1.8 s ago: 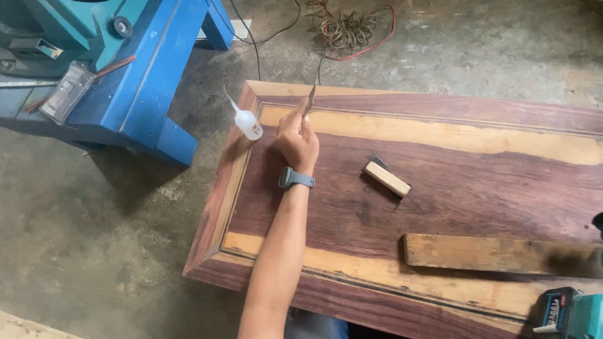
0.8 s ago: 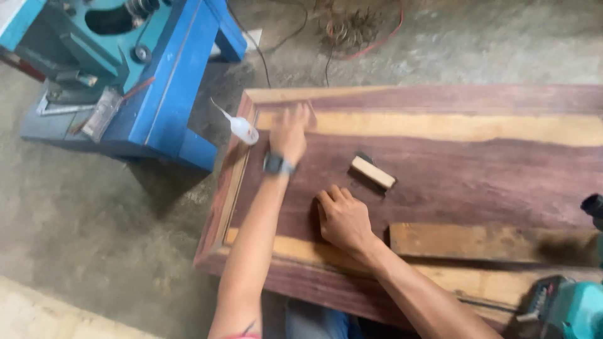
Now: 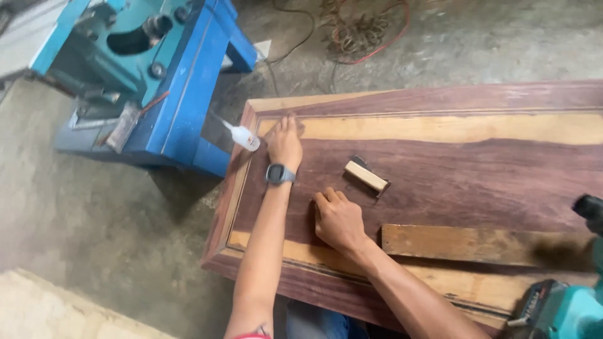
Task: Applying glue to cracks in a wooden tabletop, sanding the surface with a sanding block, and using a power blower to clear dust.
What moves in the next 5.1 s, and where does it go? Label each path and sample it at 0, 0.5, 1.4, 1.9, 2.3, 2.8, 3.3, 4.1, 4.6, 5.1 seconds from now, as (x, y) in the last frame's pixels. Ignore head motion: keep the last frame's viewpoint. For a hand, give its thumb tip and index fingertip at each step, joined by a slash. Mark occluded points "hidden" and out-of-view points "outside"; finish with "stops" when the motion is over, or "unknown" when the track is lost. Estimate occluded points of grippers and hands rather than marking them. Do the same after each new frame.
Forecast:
brown sandpaper sheet: (292, 127) (284, 107) (315, 135) (306, 138) (304, 112) (308, 116) (310, 114) (311, 103) (292, 100) (293, 103)
left hand: (290, 131)/(289, 115) (284, 113)/(284, 103) (311, 150)/(313, 135) (299, 141)/(299, 143) (250, 140)/(229, 133) (266, 141)/(250, 135) (263, 143)/(246, 135) (260, 152)/(231, 133) (262, 153)/(238, 136) (261, 154)/(237, 137)
right hand: (318, 206)/(320, 206) (319, 206)/(318, 203) (327, 189)/(336, 166) (293, 138)/(304, 123) (315, 114)/(302, 105) (307, 124)/(303, 111) (312, 122)/(304, 115) (301, 108)/(309, 93) (289, 115)/(284, 92) (293, 113)/(289, 85)

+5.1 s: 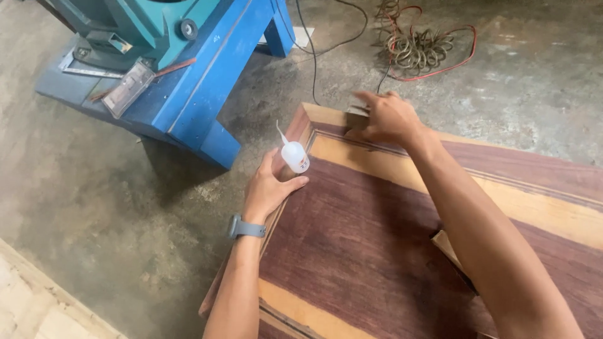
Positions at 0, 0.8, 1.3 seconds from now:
brown sandpaper sheet: (357, 122) (372, 145) (391, 170)
right hand: (354, 136)/(356, 99) (377, 162)/(362, 152) (396, 188)/(376, 167)

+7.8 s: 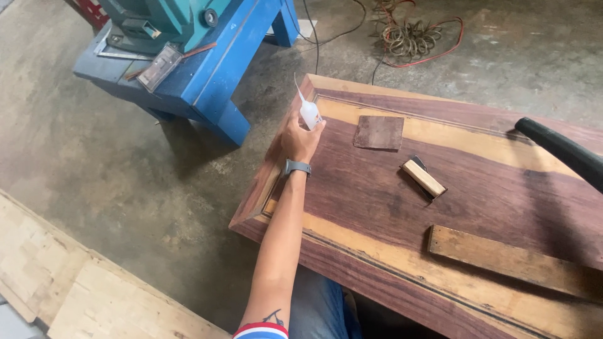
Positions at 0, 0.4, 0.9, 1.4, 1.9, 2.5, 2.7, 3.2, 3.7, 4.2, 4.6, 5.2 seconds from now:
brown sandpaper sheet: (379, 133) (379, 133) (379, 133) (385, 135) (386, 137) stops
white plastic glue bottle: (310, 114) (309, 115) (404, 132) (419, 113) (395, 83) (390, 79) (389, 80) (389, 81) (390, 81) (394, 83) (397, 84) (405, 86)
teal power blower with black nozzle: (567, 153) (554, 145) stops
left hand: (324, 124)/(302, 109) (324, 124)/(303, 111) (427, 144)/(409, 136) (408, 127)/(393, 129) (403, 150)/(380, 130) (403, 153)/(383, 126) stops
right hand: (545, 243)/(572, 198) (508, 290)/(551, 221) (437, 206)/(470, 151) (416, 125)/(428, 106) (398, 76)/(402, 78) (386, 73)/(387, 76) (388, 74)/(389, 76) (387, 74)/(388, 77) (388, 74)/(390, 78) (392, 76)/(395, 80) (394, 76)/(397, 80) (403, 79)/(407, 83)

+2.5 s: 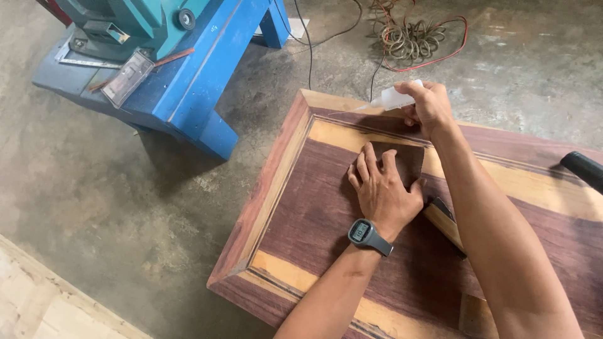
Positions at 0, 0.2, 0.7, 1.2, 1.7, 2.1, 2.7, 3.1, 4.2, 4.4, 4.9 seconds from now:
brown sandpaper sheet: (399, 164) (399, 164) (398, 164) (398, 164) (398, 164) (398, 164) (397, 163) (397, 164) (309, 137) (361, 151) (387, 157)
white plastic glue bottle: (399, 96) (398, 97) (398, 97) (399, 98) (403, 99) (407, 100) (416, 103) (437, 104) (340, 227) (337, 235) (337, 235)
left hand: (418, 187)/(393, 155) (418, 186)/(393, 155) (419, 185)/(393, 154) (420, 186)/(392, 154) (418, 186)/(392, 154) (418, 186)/(393, 154) (422, 185)/(393, 155) (426, 189)/(392, 153) (288, 147)/(283, 142) (331, 158)/(327, 156) (291, 142)/(276, 141)
right hand: (395, 87)/(395, 90) (396, 88)/(396, 90) (395, 89)/(396, 92) (396, 89)/(397, 92) (400, 90)/(403, 94) (403, 91)/(405, 94) (414, 94)/(417, 97) (438, 92)/(436, 94) (330, 245)/(344, 213) (375, 210)/(388, 158) (370, 176)/(368, 168)

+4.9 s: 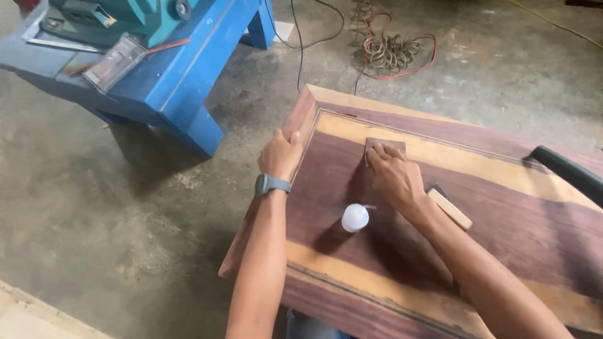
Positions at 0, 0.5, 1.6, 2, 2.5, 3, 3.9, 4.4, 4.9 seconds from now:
brown sandpaper sheet: (384, 152) (362, 118) (352, 116) (349, 111) (342, 119) (359, 135) (353, 111) (356, 122) (342, 109)
right hand: (373, 167)/(370, 160) (355, 134)/(353, 123) (350, 129)/(337, 110) (348, 127)/(336, 115) (333, 134)/(323, 124) (365, 149)/(343, 130) (340, 129)/(341, 110) (351, 136)/(347, 124) (342, 122)/(332, 107)

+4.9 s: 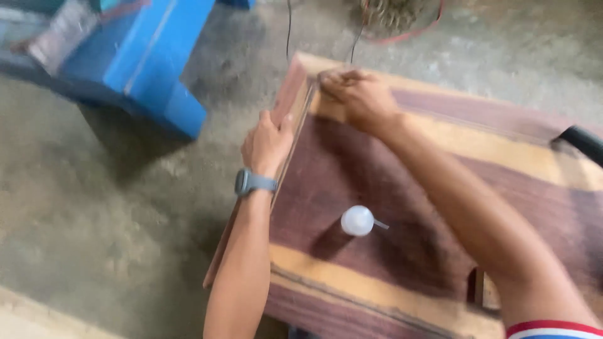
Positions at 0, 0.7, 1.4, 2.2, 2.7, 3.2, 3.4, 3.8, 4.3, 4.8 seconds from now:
brown sandpaper sheet: (337, 85) (326, 94) (320, 109) (352, 111) (349, 107) (348, 82) (361, 94) (351, 80) (341, 77) (342, 89)
right hand: (337, 101)/(325, 82) (328, 110)/(311, 99) (327, 126)/(308, 110) (349, 137)/(335, 111) (346, 122)/(337, 106) (353, 96)/(338, 88) (378, 106)/(348, 100) (366, 95)/(341, 89) (350, 92)/(328, 76) (343, 112)/(322, 96)

